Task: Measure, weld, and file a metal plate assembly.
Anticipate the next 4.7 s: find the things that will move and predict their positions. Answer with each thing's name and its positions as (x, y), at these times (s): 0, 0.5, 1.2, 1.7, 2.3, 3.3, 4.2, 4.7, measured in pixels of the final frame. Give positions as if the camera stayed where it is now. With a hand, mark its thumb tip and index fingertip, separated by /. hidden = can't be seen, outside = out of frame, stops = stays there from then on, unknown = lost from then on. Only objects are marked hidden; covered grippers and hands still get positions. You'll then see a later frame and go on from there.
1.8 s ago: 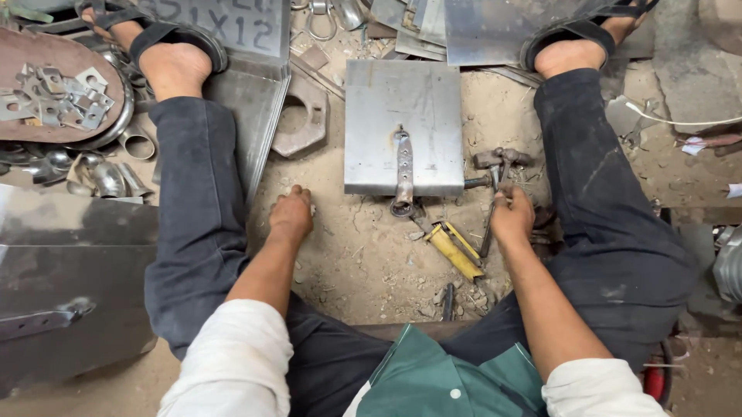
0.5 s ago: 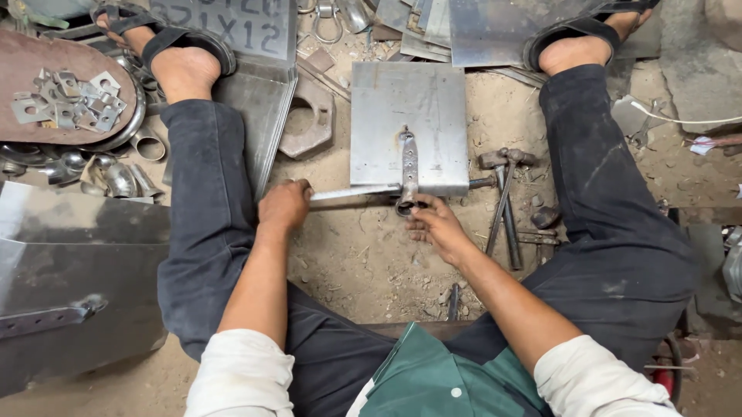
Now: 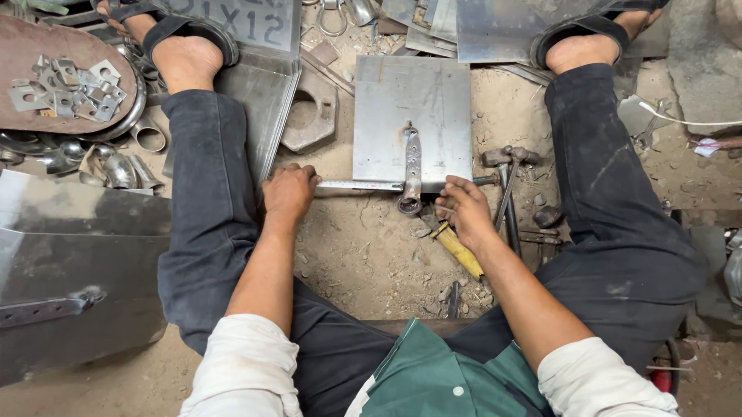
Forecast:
blue tape measure: (311, 184) (309, 184) (309, 182) (303, 180) (441, 227) (543, 206) stops
left hand: (319, 178)/(313, 175) (319, 178)/(313, 174) (319, 176)/(314, 172) (313, 170)/(308, 167) (420, 202)/(430, 201) (465, 230)/(464, 223) (432, 216)/(430, 213) (433, 217)/(431, 213)
right hand: (447, 189)/(445, 181) (462, 185)/(473, 173) (457, 186)/(469, 174) (459, 187)/(475, 175) (433, 235)/(432, 201) (520, 196)/(522, 188) stops

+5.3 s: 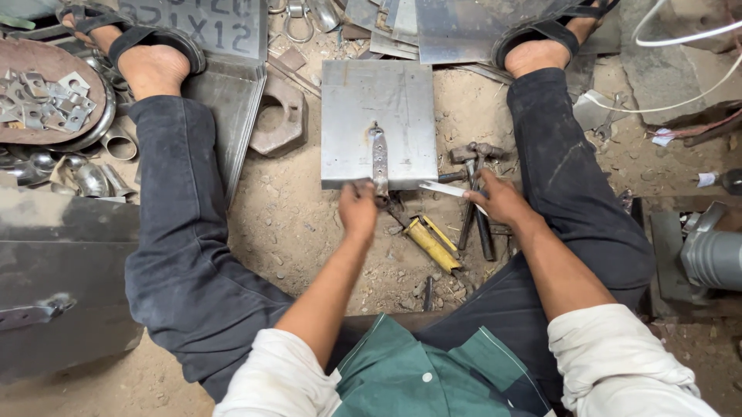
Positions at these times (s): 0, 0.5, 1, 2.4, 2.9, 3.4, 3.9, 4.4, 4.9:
steel plate with ring bracket: (378, 126) (378, 126) (384, 126) (399, 90) (395, 144) (390, 170) (362, 176) (362, 179) (356, 179)
blue tape measure: (482, 197) (475, 252) stops
left hand: (370, 186)/(369, 184) (330, 190)/(317, 176) (336, 172)/(317, 165) (317, 162)/(314, 168) (339, 244)/(356, 194) (364, 232)/(374, 221) (333, 195)/(336, 181) (339, 199)/(344, 176) (323, 190)/(327, 173)
right hand: (467, 194)/(477, 180) (464, 211)/(471, 197) (431, 171)/(445, 161) (456, 182)/(446, 171) (458, 181)/(446, 183) (455, 182)/(444, 187) (461, 181)/(456, 185) (426, 175)/(424, 168) (412, 179)/(414, 171)

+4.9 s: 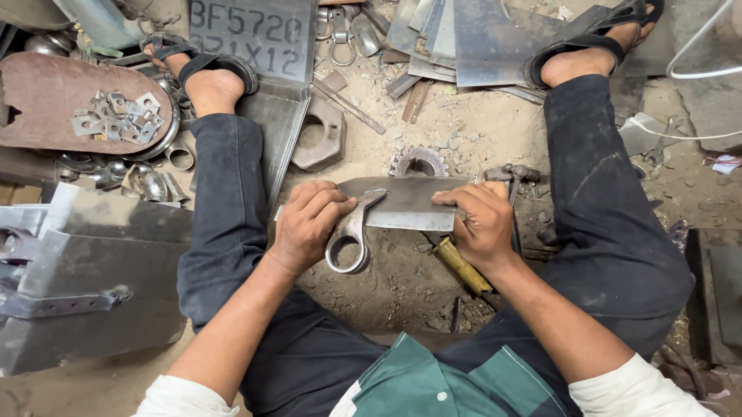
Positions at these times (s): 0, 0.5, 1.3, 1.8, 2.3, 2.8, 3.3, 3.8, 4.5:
steel plate with ring bracket: (383, 205) (380, 206) (377, 217) (480, 202) (494, 204) (501, 202) (508, 202) (510, 197) (509, 192)
left hand: (347, 218)/(351, 202) (340, 212)/(343, 201) (336, 216)/(321, 203) (374, 194)/(359, 183) (405, 196)/(404, 189) (412, 201)/(400, 186) (434, 215)/(419, 189) (507, 267)/(510, 224) (500, 257)/(510, 226)
right hand: (434, 210)/(437, 202) (425, 219)/(440, 195) (589, 158)/(552, 167) (563, 238)/(564, 216) (570, 216)/(573, 203) (574, 213)/(576, 200) (580, 211)/(584, 200) (583, 199)/(594, 191) (707, 236)/(710, 237)

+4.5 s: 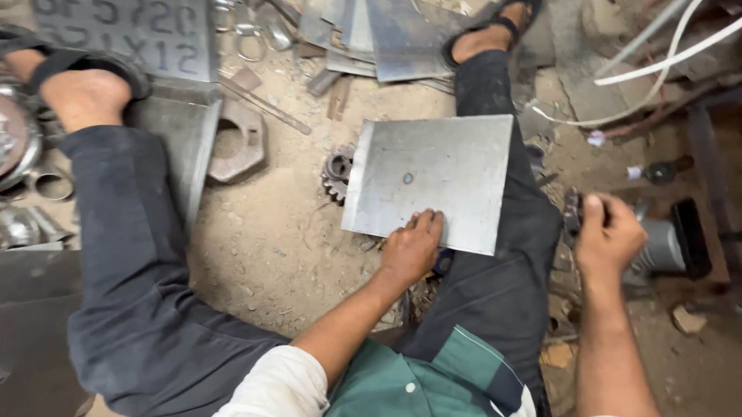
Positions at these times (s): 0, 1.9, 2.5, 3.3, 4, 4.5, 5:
steel plate with ring bracket: (430, 182) (437, 188) (443, 190) (451, 187) stops
yellow welding electrode holder: hidden (640, 301) (421, 236) (417, 232) (406, 229) (404, 235) (405, 238)
left hand: (430, 245)/(435, 214) (352, 209)/(363, 221) (357, 212)/(361, 229) (366, 210)/(375, 234) stops
right hand: (589, 201)/(590, 201) (528, 292)/(555, 237) (395, 264)/(416, 245) (393, 260)/(415, 239) (382, 259)/(407, 239) (382, 261)/(409, 244) (384, 264)/(411, 247)

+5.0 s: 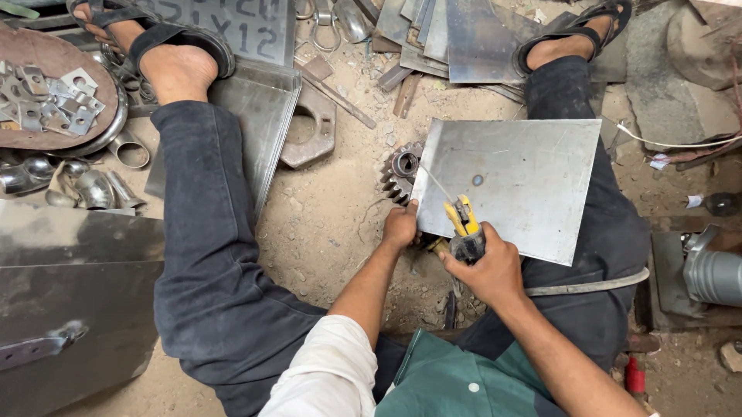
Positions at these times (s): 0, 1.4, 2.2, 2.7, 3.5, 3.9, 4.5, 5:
left hand: (415, 200)/(419, 225) (414, 199)/(419, 223) (415, 219)/(416, 223) (413, 200)/(417, 223) (414, 199)/(417, 223) (413, 199)/(416, 221) (412, 200)/(414, 221) (412, 207)/(415, 221)

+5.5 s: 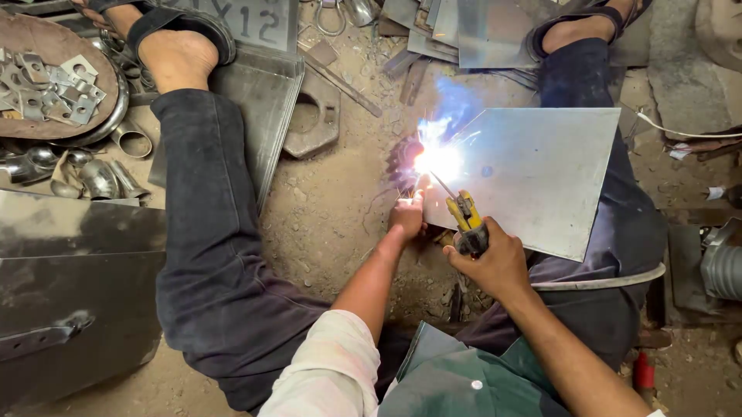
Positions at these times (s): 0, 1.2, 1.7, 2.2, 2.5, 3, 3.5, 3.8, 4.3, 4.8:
steel plate with ring bracket: (519, 180) (516, 176) (515, 175) (515, 176) (510, 175) (530, 180) (520, 185) (520, 183) (519, 186) (496, 214)
yellow welding electrode holder: (470, 226) (610, 270) (651, 370) (670, 415) (619, 386) (611, 379) (616, 377) (641, 390) stops
left hand: (420, 190)/(424, 213) (421, 190)/(425, 216) (421, 189)/(424, 215) (423, 192)/(421, 210) (425, 199)/(407, 212) (449, 210)/(437, 233) (498, 244)/(505, 255) (524, 243)/(530, 252) (519, 241)/(525, 245) (453, 251)/(457, 266)
right hand: (447, 250)/(474, 238) (552, 283)/(583, 270) unknown

